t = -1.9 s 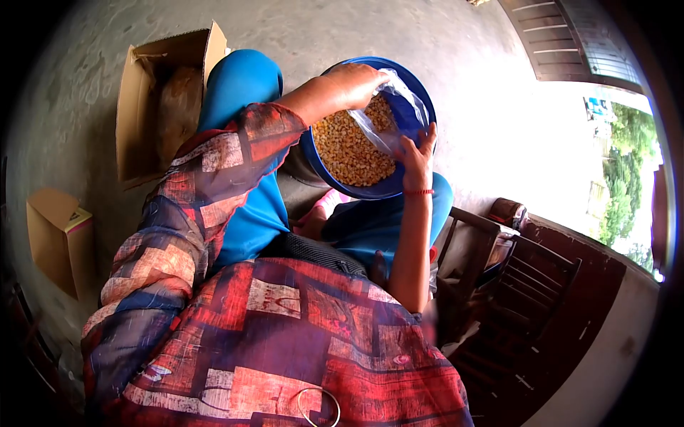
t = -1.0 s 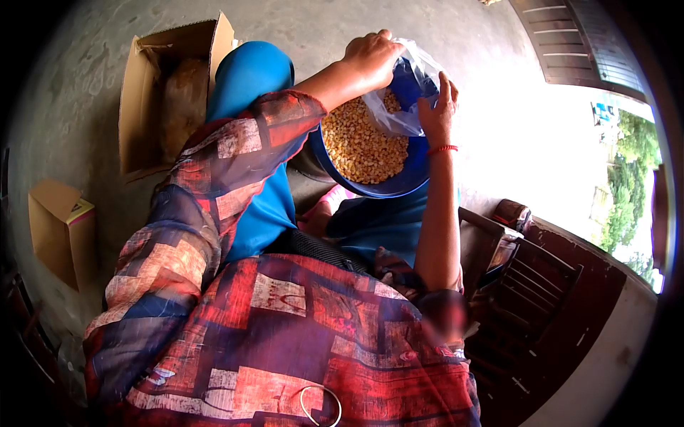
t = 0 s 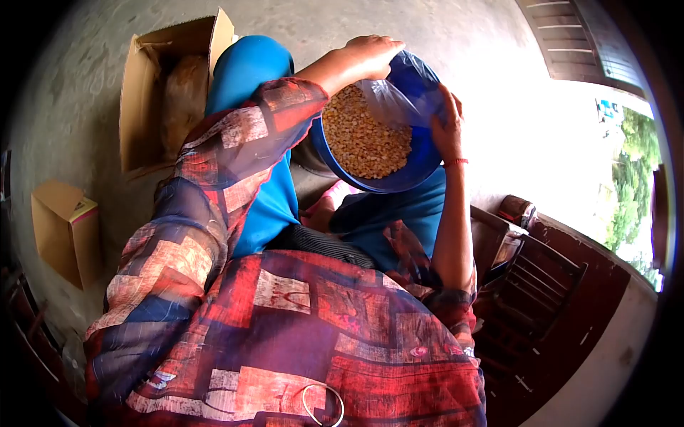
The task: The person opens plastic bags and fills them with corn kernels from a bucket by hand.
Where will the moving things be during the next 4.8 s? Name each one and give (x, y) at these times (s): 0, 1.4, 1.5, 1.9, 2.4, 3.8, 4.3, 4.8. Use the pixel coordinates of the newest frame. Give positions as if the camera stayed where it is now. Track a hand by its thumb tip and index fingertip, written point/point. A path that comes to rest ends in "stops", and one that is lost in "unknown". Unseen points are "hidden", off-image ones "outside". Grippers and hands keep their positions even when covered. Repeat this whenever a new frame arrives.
left hand: (385, 62)/(403, 43) (379, 93)/(407, 46) (380, 90)/(409, 45) (376, 88)/(409, 43) (381, 79)/(404, 43) (378, 83)/(405, 43) (382, 82)/(404, 44) (384, 67)/(403, 44)
right hand: (436, 115)/(440, 87) (458, 136)/(461, 115) (449, 129)/(455, 103) (454, 125)/(455, 121) (450, 131)/(449, 127) (453, 118)/(448, 126) (440, 126)/(446, 126) (397, 142)/(396, 136)

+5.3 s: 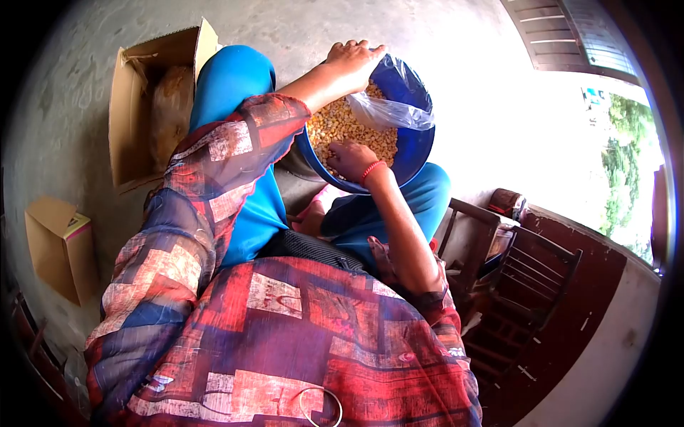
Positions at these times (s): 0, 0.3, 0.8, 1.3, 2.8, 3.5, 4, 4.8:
clear plastic bag: (392, 100) (395, 104) (387, 81) (374, 84) (388, 103) stops
handful of corn kernels: hidden (342, 156) (404, 131) hidden hidden hidden hidden hidden
handful of corn kernels: hidden hidden hidden hidden hidden (345, 160) (338, 164) (359, 143)
left hand: (360, 74)/(383, 47) (383, 72)/(401, 62) (357, 119)/(374, 111) (354, 131)/(367, 123) (365, 71)/(371, 57) (362, 81)/(363, 72) (362, 82)/(358, 76) (354, 79)/(352, 76)
right hand: (328, 161)/(332, 151) (336, 150)/(334, 150) (413, 109)/(401, 112) (403, 90)/(402, 77) (326, 156)/(325, 152) (334, 142)/(330, 148) (326, 154)/(324, 159) (354, 125)/(348, 136)

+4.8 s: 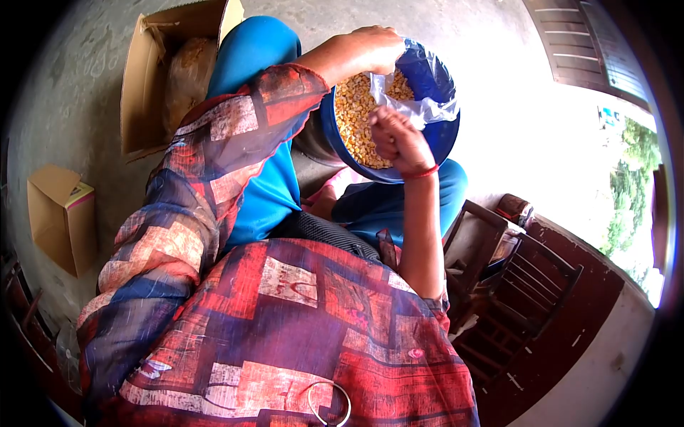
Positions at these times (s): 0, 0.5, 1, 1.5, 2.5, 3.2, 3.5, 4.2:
handful of corn kernels: (386, 130) (433, 76) hidden hidden hidden hidden hidden hidden
left hand: (384, 65)/(382, 62) (387, 67)/(385, 62) (390, 64)/(389, 58) (391, 56)/(399, 52) (397, 42)/(408, 37) (384, 44)/(392, 36) (390, 57)/(392, 40) (381, 48)/(390, 39)
right hand: (383, 112)/(375, 122) (441, 61)/(434, 56) (429, 107)/(431, 92) (454, 115)/(455, 102) (445, 121)/(449, 102) (446, 120)/(450, 102) unknown

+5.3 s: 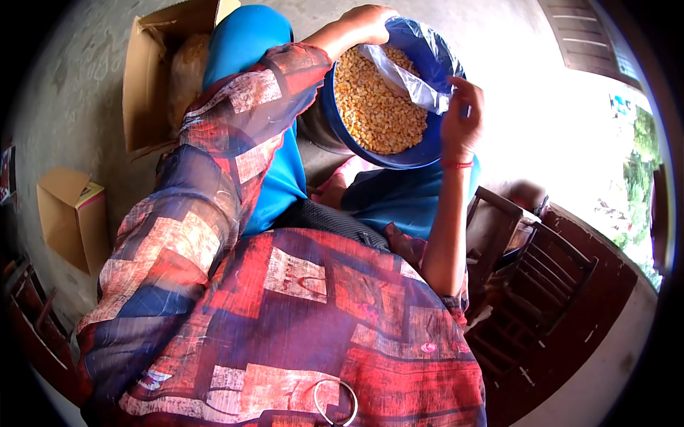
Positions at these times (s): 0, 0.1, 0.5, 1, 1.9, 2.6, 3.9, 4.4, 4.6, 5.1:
clear plastic bag: (417, 70) (423, 61) (419, 70) (420, 70) (418, 71) (409, 71) (419, 68) (419, 69) (418, 69) (409, 55)
handful of corn kernels: hidden hidden hidden hidden (383, 121) (444, 51) hidden hidden hidden hidden
handful of corn kernels: hidden hidden hidden hidden hidden hidden (387, 110) (385, 116) (376, 123) (419, 90)
right hand: (456, 96)/(451, 80) (399, 89)/(392, 77) (342, 87)/(341, 68) (354, 130)/(353, 131) (379, 96)/(373, 113) (458, 27)/(446, 29) (391, 92)/(378, 95) (384, 89)/(374, 101) (367, 99)/(362, 115) (418, 59)/(408, 73)

